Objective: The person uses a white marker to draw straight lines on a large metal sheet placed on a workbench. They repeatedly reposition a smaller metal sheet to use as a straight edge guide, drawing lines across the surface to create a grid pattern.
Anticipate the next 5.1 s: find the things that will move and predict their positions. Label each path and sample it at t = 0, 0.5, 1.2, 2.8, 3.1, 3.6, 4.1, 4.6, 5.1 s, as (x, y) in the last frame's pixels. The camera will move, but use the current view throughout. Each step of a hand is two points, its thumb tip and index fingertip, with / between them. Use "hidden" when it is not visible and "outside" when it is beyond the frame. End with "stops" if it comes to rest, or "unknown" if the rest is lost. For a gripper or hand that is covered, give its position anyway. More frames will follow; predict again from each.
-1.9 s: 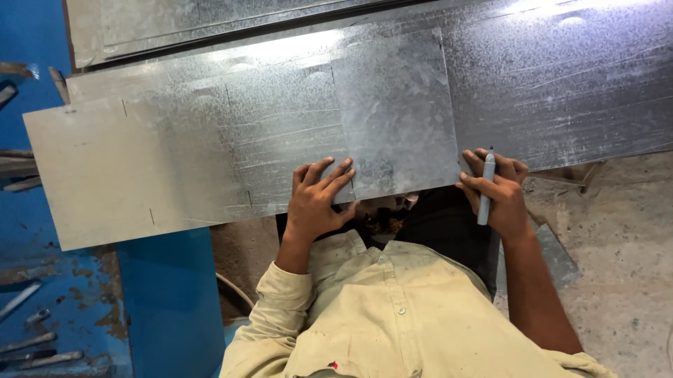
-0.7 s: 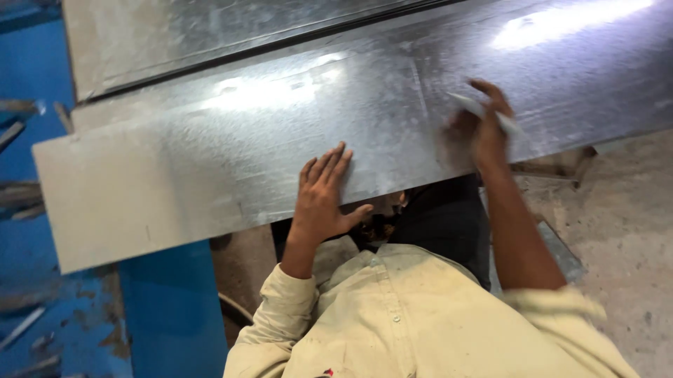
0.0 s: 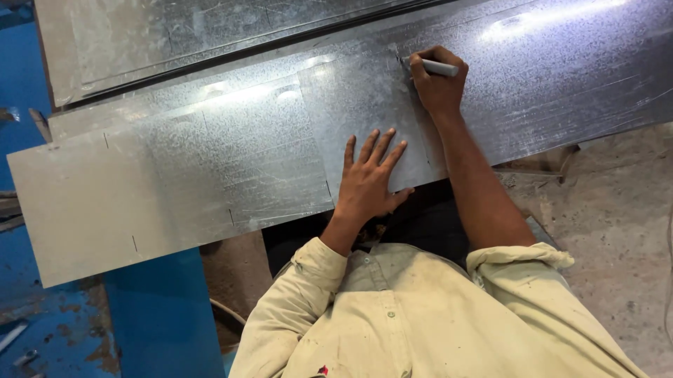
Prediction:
white marker pen: (432, 66) (430, 58) (461, 168) hidden hidden (455, 193) (423, 178) (432, 184) (434, 180)
small rectangular metal sheet: (366, 127) (365, 128) (364, 122) (254, 174) (254, 174) (254, 174) (323, 143) (347, 127) (350, 123)
long galvanized metal sheet: (349, 133) (349, 133) (349, 133) (259, 152) (242, 161) (268, 160) (276, 146) stops
left hand: (408, 191)/(403, 142) (410, 190)/(403, 142) (410, 190)/(402, 140) (285, 212)/(297, 219) (215, 234)/(231, 233) (197, 242)/(187, 245) (313, 161)/(282, 150) (332, 221)/(308, 169) (333, 211)/(304, 164)
right hand: (415, 55)/(415, 59) (415, 56)/(419, 61) (445, 151)/(444, 150) (443, 152)/(446, 142) (436, 178)/(438, 168) (421, 193)/(432, 178) (393, 199)/(401, 164) (407, 195)/(413, 171) (409, 188)/(415, 168)

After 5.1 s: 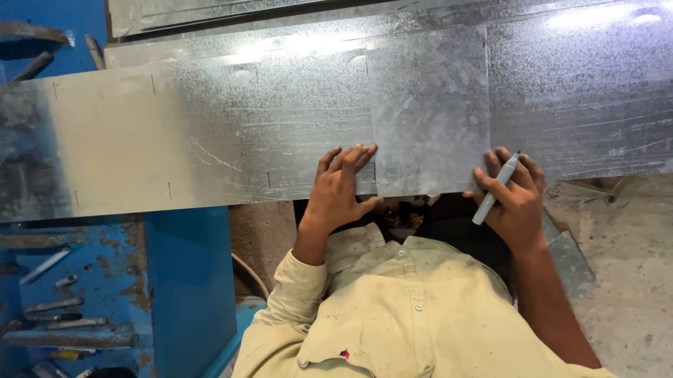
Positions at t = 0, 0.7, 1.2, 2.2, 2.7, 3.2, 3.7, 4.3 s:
white marker pen: (495, 188) (498, 187) (494, 186) (496, 175) (510, 185) (505, 187) (504, 189) (501, 191)
left hand: (381, 198)/(366, 145) (382, 196)/(362, 149) (378, 196)/(371, 155) (377, 191)/(360, 141) (375, 191)/(367, 152) (374, 188)/(370, 166) stops
right hand: (465, 191)/(477, 172) (465, 190)/(478, 172) (460, 190)/(474, 171) (462, 185)/(477, 162) (483, 192)/(487, 171) (477, 186)/(482, 177) stops

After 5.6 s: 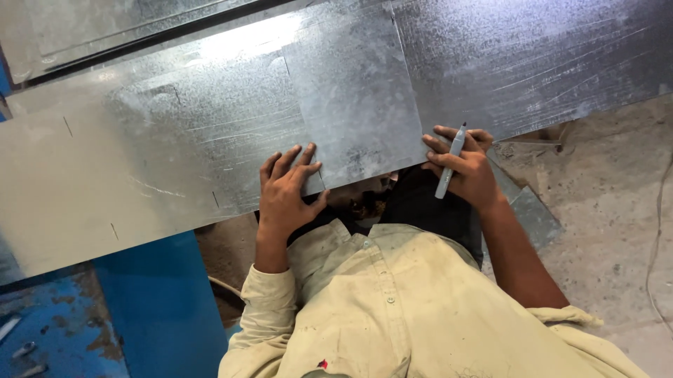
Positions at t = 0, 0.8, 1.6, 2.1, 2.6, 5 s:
white marker pen: (451, 162) (447, 166) (437, 33) (433, 25) (435, 26) hidden
small rectangular metal sheet: (355, 97) (347, 105) (359, 117) (363, 96) (359, 100) (280, 138)
long galvanized metal sheet: (313, 112) (313, 112) (313, 112) (313, 112) (313, 112) (194, 144)
left hand: (324, 188)/(316, 166) (324, 189)/(317, 167) (394, 176)/(377, 119) (415, 166)/(413, 124) (417, 167)/(415, 126) (283, 182)/(302, 190)
right hand: (424, 166)/(429, 158) (422, 161)/(432, 162) (418, 28)/(418, 24) (412, 14)/(415, 21) (421, 20)/(425, 27) unknown

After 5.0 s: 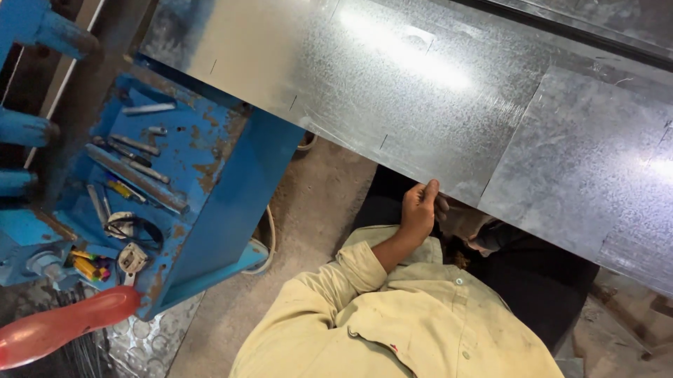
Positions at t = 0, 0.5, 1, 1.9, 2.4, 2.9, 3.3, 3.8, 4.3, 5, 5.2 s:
white marker pen: hidden hidden hidden (618, 305) (563, 276) (579, 275) (560, 248) (551, 268) (561, 261) stops
small rectangular metal sheet: (578, 168) (578, 168) (578, 168) (578, 168) (578, 168) (484, 111) (560, 154) (566, 175) (571, 165) stops
long galvanized metal sheet: (415, 100) (411, 100) (417, 102) (399, 113) (476, 132) stops
left hand: (435, 182)/(441, 200) (427, 173)/(432, 192) (413, 178)/(415, 197) (344, 143)/(350, 161) (301, 120)/(308, 132) (407, 118)/(372, 91) (491, 211)/(479, 165) (444, 220)/(464, 171) (455, 213)/(468, 157) stops

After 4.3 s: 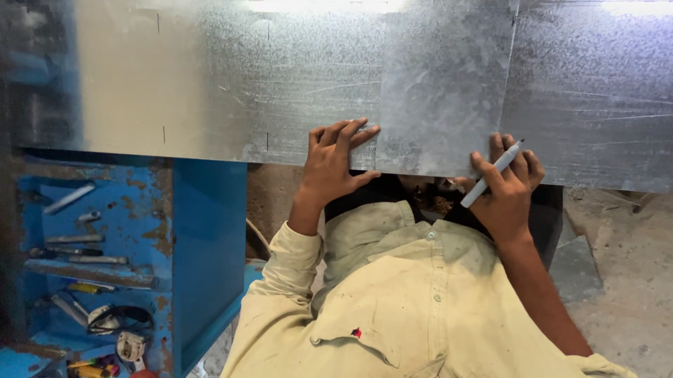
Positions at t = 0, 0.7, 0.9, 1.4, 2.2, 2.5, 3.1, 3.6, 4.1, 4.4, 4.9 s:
white marker pen: (491, 173) (493, 173) (491, 170) (487, 174) (502, 186) (494, 186) (498, 186) (504, 187) (519, 186) (552, 182) (539, 34)
small rectangular metal sheet: (446, 87) (447, 88) (447, 85) (441, 90) (437, 91) (433, 92) (434, 86) (443, 89) (435, 91) (444, 90) (428, 97)
left hand: (380, 175)/(361, 120) (382, 175)/(365, 124) (380, 172)/(362, 123) (376, 173)/(360, 125) (375, 172)/(360, 125) (375, 168)/(368, 134) (372, 171)/(364, 131) (373, 172)/(362, 126) (373, 175)/(369, 129) (373, 171)/(354, 120) (463, 133)/(452, 94)
right hand: (456, 176)/(475, 158) (457, 177)/(476, 160) (455, 177)/(473, 158) (453, 178)/(471, 158) (477, 181)/(483, 170) (472, 181)/(478, 172) (473, 181)/(478, 174) (480, 180)/(486, 175) (493, 185)/(500, 174) (528, 171)/(529, 163) (520, 19)/(521, 19)

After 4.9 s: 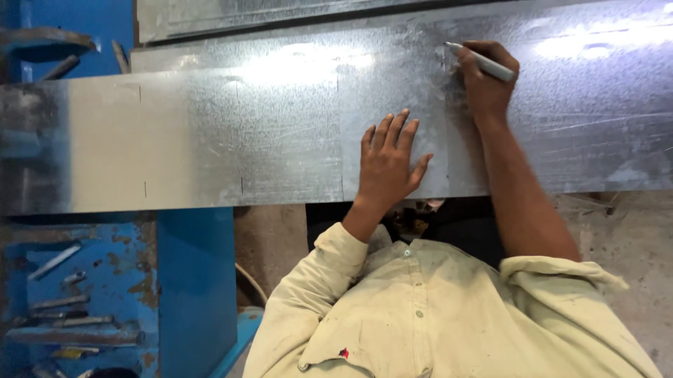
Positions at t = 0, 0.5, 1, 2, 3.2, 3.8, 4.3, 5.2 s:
white marker pen: (482, 62) (482, 70) (475, 80) (478, 58) (480, 179) (476, 197) (609, 201) (575, 172)
small rectangular metal sheet: (393, 123) (393, 126) (391, 123) (392, 117) (386, 116) (386, 120) (374, 145) (374, 145)
long galvanized metal sheet: (336, 130) (336, 130) (336, 130) (336, 130) (336, 130) (336, 130) (336, 130) (373, 126)
left hand: (426, 154)/(411, 119) (431, 146)/(428, 110) (430, 144)/(426, 108) (429, 142)/(425, 106) (427, 140)/(421, 102) (425, 140)/(418, 103) (368, 229)/(367, 231) (310, 192)/(318, 205)
right hand: (463, 51)/(465, 50) (468, 56)/(467, 63) (463, 66)/(466, 75) (456, 50)/(461, 52) (463, 164)/(463, 162) (460, 180)/(459, 181) (600, 182)/(609, 171) (565, 154)/(572, 147)

